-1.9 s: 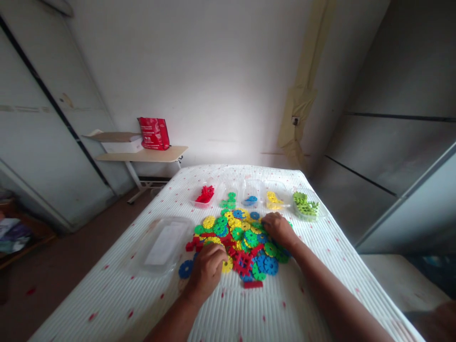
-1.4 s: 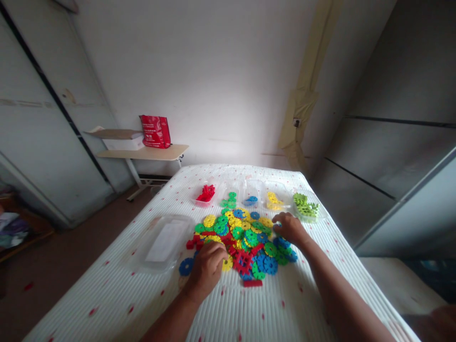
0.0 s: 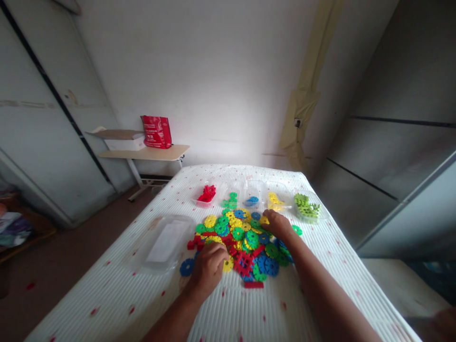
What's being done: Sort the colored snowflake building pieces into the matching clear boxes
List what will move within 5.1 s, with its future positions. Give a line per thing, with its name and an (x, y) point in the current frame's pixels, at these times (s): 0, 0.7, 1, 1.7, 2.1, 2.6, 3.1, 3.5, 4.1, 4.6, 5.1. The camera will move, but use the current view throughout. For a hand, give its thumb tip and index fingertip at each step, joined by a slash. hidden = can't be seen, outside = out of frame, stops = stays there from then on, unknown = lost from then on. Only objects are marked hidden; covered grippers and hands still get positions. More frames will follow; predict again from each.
red square snowflake piece: (243, 263) (243, 263) (243, 263) (243, 263) (243, 263) (243, 263) (243, 263) (245, 265) (222, 224) (204, 195) hidden
yellow round snowflake piece: (264, 220) (271, 212) (287, 196) hidden hidden hidden hidden hidden hidden hidden hidden
left hand: (220, 255)/(228, 263) (220, 255)/(228, 263) (220, 255)/(228, 263) (220, 256)/(227, 263) (219, 257)/(226, 264) (216, 257)/(227, 258) (218, 256)/(228, 259) (237, 272)/(247, 258) (218, 231)/(222, 221) (206, 198)/(203, 195) (215, 242)/(218, 240)
right hand: (265, 225)/(264, 218) (270, 215)/(268, 207) (285, 198)/(285, 191) (276, 222)/(274, 223) (274, 225)/(273, 228) (270, 226)/(270, 230) (270, 227)/(271, 232) (271, 227)/(272, 233) (270, 227)/(271, 233) (270, 227)/(271, 233) (276, 222)/(273, 225)

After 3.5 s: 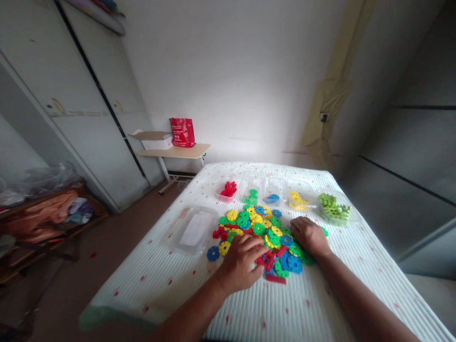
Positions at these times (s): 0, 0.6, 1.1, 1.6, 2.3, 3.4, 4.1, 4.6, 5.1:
red square snowflake piece: (266, 258) (243, 217) (226, 189) hidden hidden hidden hidden hidden hidden
yellow round snowflake piece: hidden hidden hidden hidden hidden (274, 228) (268, 223) stops
left hand: (260, 263)/(270, 251) (241, 224)/(244, 215) (229, 192)/(225, 189) (238, 233)/(241, 232) (237, 234)/(241, 235) stops
right hand: (293, 224)/(294, 231) (292, 224)/(293, 231) (292, 224)/(293, 231) (299, 220)/(296, 223) (280, 232)/(273, 225) (282, 238)/(271, 226) (268, 229)/(263, 217) stops

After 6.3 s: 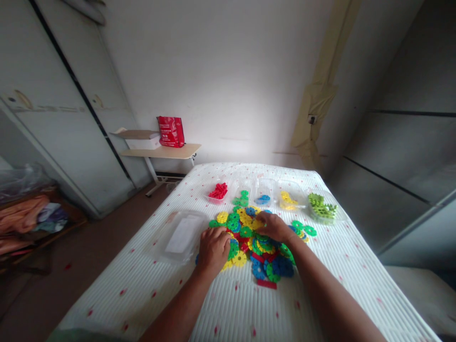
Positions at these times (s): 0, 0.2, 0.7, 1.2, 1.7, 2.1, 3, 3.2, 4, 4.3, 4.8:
yellow round snowflake piece: (259, 224) (259, 224) (261, 225) (260, 225) (262, 222) (286, 197) hidden hidden hidden hidden hidden
light green branched snowflake piece: hidden hidden hidden hidden hidden hidden (285, 208) (322, 207) hidden hidden hidden
left hand: (226, 240)/(232, 240) (226, 240)/(232, 240) (227, 239)/(232, 240) (226, 239)/(232, 240) (227, 239)/(232, 240) (226, 239)/(231, 240) (227, 238)/(232, 239) (227, 238)/(232, 239) (227, 239)/(232, 239) (226, 240)/(232, 241) (237, 247)/(246, 246)
right hand: (259, 231)/(256, 222) (261, 231)/(258, 221) (268, 230)/(263, 220) (262, 231)/(255, 221) (265, 227)/(259, 217) (282, 198)/(284, 191) (287, 215)/(287, 206) (317, 210)/(321, 205) (304, 218)/(305, 224) (289, 227)/(289, 228) (282, 234)/(281, 236)

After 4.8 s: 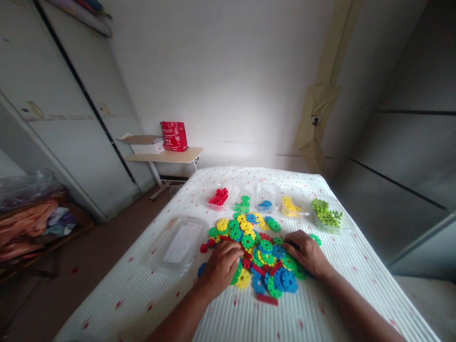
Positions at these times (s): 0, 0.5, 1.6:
left hand: (236, 258)/(246, 257) (236, 227)/(237, 222) (243, 245)/(255, 243)
right hand: (284, 244)/(283, 246) (263, 233)/(262, 222) (281, 237)/(278, 240)

